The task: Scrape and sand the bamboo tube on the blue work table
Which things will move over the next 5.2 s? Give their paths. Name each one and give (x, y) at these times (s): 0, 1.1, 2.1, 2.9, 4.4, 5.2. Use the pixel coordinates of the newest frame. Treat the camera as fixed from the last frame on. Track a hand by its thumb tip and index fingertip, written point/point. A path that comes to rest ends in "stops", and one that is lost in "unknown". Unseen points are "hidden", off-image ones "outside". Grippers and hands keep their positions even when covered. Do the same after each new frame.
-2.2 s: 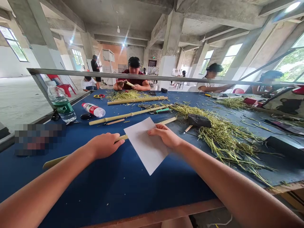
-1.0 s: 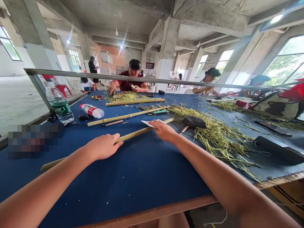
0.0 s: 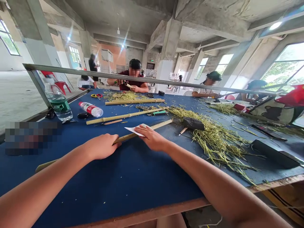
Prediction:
white sandpaper sheet: (136, 130) (133, 131) (139, 129) (143, 125) (150, 122) (143, 126)
right hand: (141, 133)/(135, 128) (140, 136)/(133, 129) (144, 134)/(139, 127) (147, 129)/(141, 124) (154, 126)/(150, 120) (147, 128)/(141, 124)

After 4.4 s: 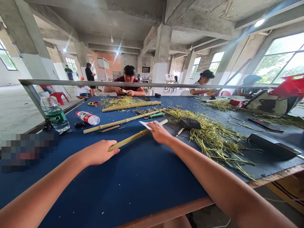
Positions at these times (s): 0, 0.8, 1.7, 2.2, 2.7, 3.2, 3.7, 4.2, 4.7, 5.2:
white sandpaper sheet: (148, 125) (140, 130) (159, 120) (159, 121) (155, 122) (147, 127) (134, 133) (131, 134) (131, 135) (129, 136)
right hand: (151, 129)/(147, 124) (144, 132)/(139, 128) (159, 124)/(157, 123) (159, 124)/(157, 122) (155, 125)/(153, 123) (150, 129)/(146, 127) (139, 137)/(133, 133) (137, 140)/(130, 134) stops

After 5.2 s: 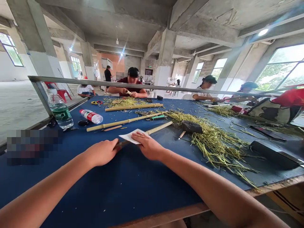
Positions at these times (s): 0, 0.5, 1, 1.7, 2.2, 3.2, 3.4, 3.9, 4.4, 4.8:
scraped bamboo tube: (123, 144) (124, 143) (127, 135) (126, 135) (127, 136) (127, 135) (137, 133) (127, 136) (125, 137) (121, 139)
white sandpaper sheet: (132, 136) (151, 126) (149, 123) (137, 126) (129, 130) (151, 123) (115, 134) (142, 125) (150, 124) (119, 134)
left hand: (121, 146)/(116, 150) (123, 147)/(114, 152) (113, 141)/(104, 145) (113, 141)/(104, 147) (113, 141)/(104, 146) (112, 142)/(104, 146) (112, 143)/(107, 145) (112, 143)/(107, 145) (113, 142)/(106, 146) (112, 145)/(108, 142)
right hand: (139, 141)/(132, 135) (153, 129)/(150, 126) (151, 126)/(150, 123) (139, 130)/(136, 128) (131, 133)/(128, 130) (149, 127)/(147, 126) (122, 138)/(117, 133) (146, 132)/(142, 131) (151, 128)/(148, 127) (124, 139)/(120, 134)

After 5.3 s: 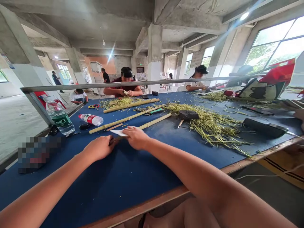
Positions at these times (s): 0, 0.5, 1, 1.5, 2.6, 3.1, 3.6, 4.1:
scraped bamboo tube: (140, 128) (131, 132) (131, 132) (123, 135) (132, 131) (131, 132) (126, 134) (139, 127)
white sandpaper sheet: (120, 132) (151, 117) (140, 122) (123, 130) (153, 116) (144, 120) (124, 130) (120, 132)
right hand: (126, 136)/(122, 131) (152, 121)/(150, 123) (143, 125)/(140, 125) (126, 134)/(122, 131) (153, 121)/(150, 121) (146, 123)/(144, 124) (131, 133)/(126, 131) (127, 135)/(122, 133)

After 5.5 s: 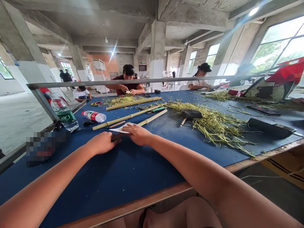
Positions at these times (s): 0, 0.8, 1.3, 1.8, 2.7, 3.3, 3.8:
scraped bamboo tube: (125, 132) (135, 128) (133, 129) (139, 126) (134, 129) (134, 129) (142, 125)
white sandpaper sheet: (121, 129) (145, 118) (134, 122) (118, 132) (138, 119) (133, 123) (121, 129)
right hand: (128, 133)/(122, 129) (146, 120)/(143, 117) (138, 125)/(133, 123) (125, 135)/(119, 132) (142, 122)/(139, 120) (137, 126)/(133, 124) (128, 133)/(122, 129)

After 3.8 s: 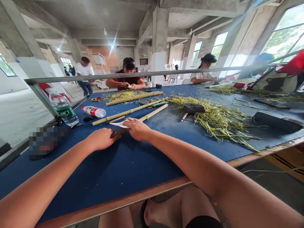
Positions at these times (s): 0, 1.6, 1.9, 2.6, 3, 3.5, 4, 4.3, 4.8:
scraped bamboo tube: (142, 120) (136, 123) (138, 122) (142, 120) (131, 126) (138, 123) (135, 124) (144, 120) (136, 124)
white sandpaper sheet: (121, 124) (140, 115) (117, 128) (124, 123) (130, 121) (146, 113) (134, 117) (125, 124) (139, 117)
right hand: (128, 128)/(122, 124) (141, 119)/(138, 118) (124, 131)/(117, 128) (129, 127)/(126, 125) (135, 125)/(131, 122) (146, 116)/(144, 116) (138, 121)/(134, 121) (131, 127)/(127, 124) (143, 119)/(140, 117)

